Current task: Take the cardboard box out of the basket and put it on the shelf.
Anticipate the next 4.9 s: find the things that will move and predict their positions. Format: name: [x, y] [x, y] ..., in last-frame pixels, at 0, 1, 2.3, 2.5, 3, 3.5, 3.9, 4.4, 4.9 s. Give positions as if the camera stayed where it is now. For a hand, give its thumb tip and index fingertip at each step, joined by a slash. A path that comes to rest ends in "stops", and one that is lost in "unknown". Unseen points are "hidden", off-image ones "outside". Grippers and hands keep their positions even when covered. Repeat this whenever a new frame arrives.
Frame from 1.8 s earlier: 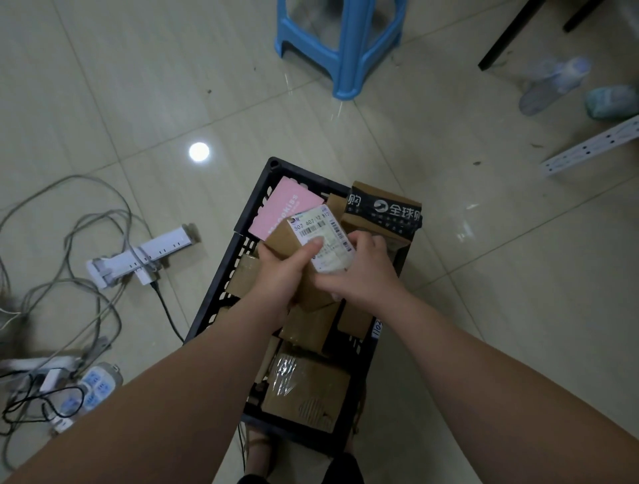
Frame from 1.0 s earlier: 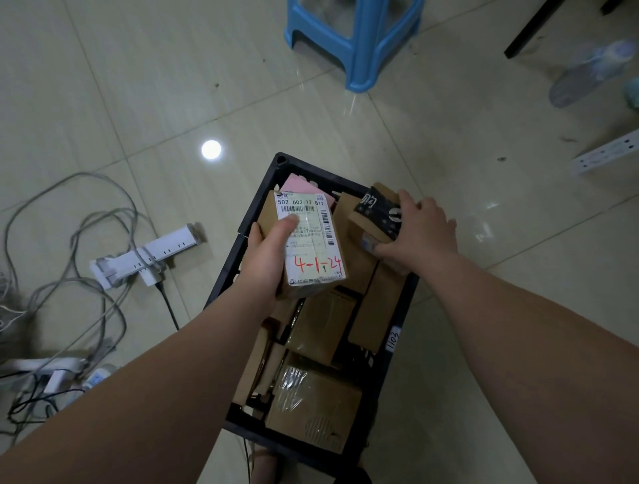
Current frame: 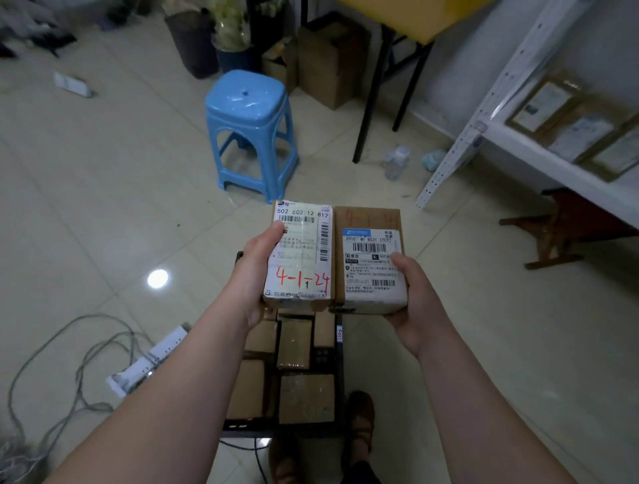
small cardboard box labeled 4-1-24: [301, 254] outside outside outside outside outside outside outside outside
cardboard box with black printed tape: [369, 259] outside outside outside outside outside outside outside outside
left hand: [282, 226]/[298, 236] outside outside outside outside outside outside outside outside
right hand: [388, 257]/[370, 251] outside outside outside outside outside outside outside outside

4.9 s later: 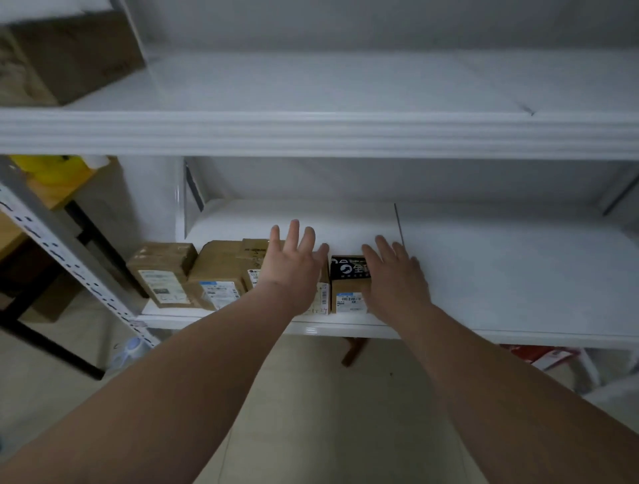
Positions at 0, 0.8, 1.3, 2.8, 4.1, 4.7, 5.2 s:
right hand: [366, 282]/[365, 238] [396, 135]/outside unknown

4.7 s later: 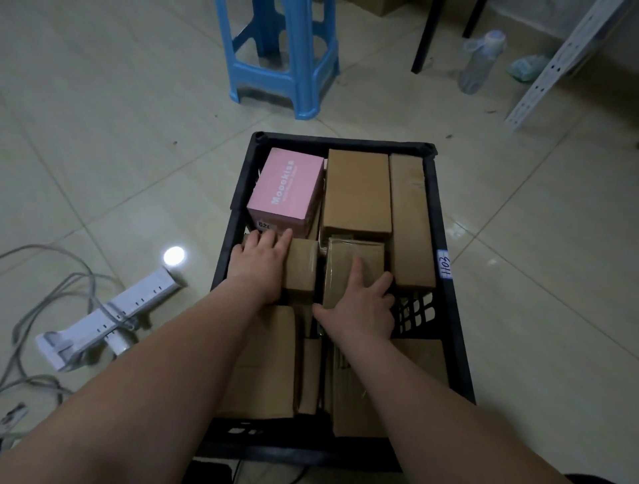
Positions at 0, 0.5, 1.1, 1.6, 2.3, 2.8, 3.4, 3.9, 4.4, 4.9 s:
cardboard box labeled 4-3-63: [288, 265] [293, 243] hidden hidden hidden hidden hidden hidden hidden hidden
cardboard box labeled 4-3-7: [353, 273] [375, 256] hidden hidden hidden hidden hidden hidden hidden hidden
left hand: [284, 286]/[287, 221] [295, 277]/[278, 202] unknown
right hand: [314, 302]/[361, 251] [334, 278]/[397, 221] unknown

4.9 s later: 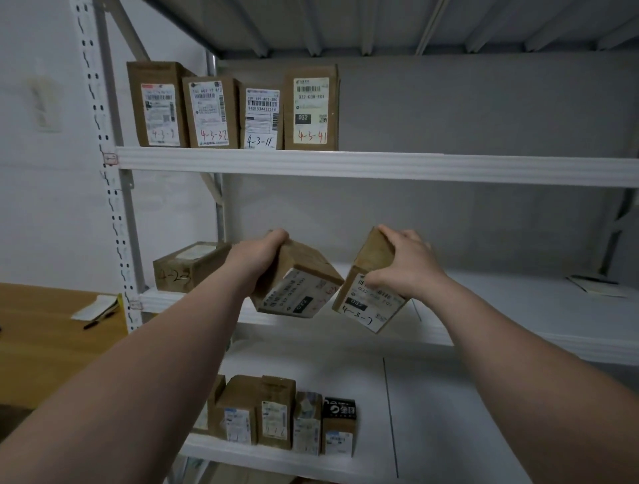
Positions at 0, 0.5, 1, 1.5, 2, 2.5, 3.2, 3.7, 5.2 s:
cardboard box labeled 4-3-63: [298, 279] [298, 271] [310, 282] [314, 281] [320, 224] [339, 142] [378, 117] [363, 119] [363, 118]
cardboard box labeled 4-3-7: [374, 282] [346, 276] [350, 279] [355, 279] [375, 229] [406, 139] [434, 113] [414, 116] [404, 113]
left hand: [292, 228]/[283, 256] [310, 230]/[299, 249] [327, 245]/[313, 257] [316, 276]/[313, 269] [320, 219]/[318, 210] [342, 123]/[340, 123] [389, 102]/[377, 86] [374, 111]/[395, 61] [370, 106]/[388, 59]
right hand: [363, 277]/[378, 221] [334, 269]/[343, 234] [345, 266]/[354, 235] [341, 286]/[353, 268] [363, 237]/[377, 220] [402, 134]/[412, 130] [423, 104]/[436, 103] [404, 138]/[432, 93] [407, 118]/[422, 93]

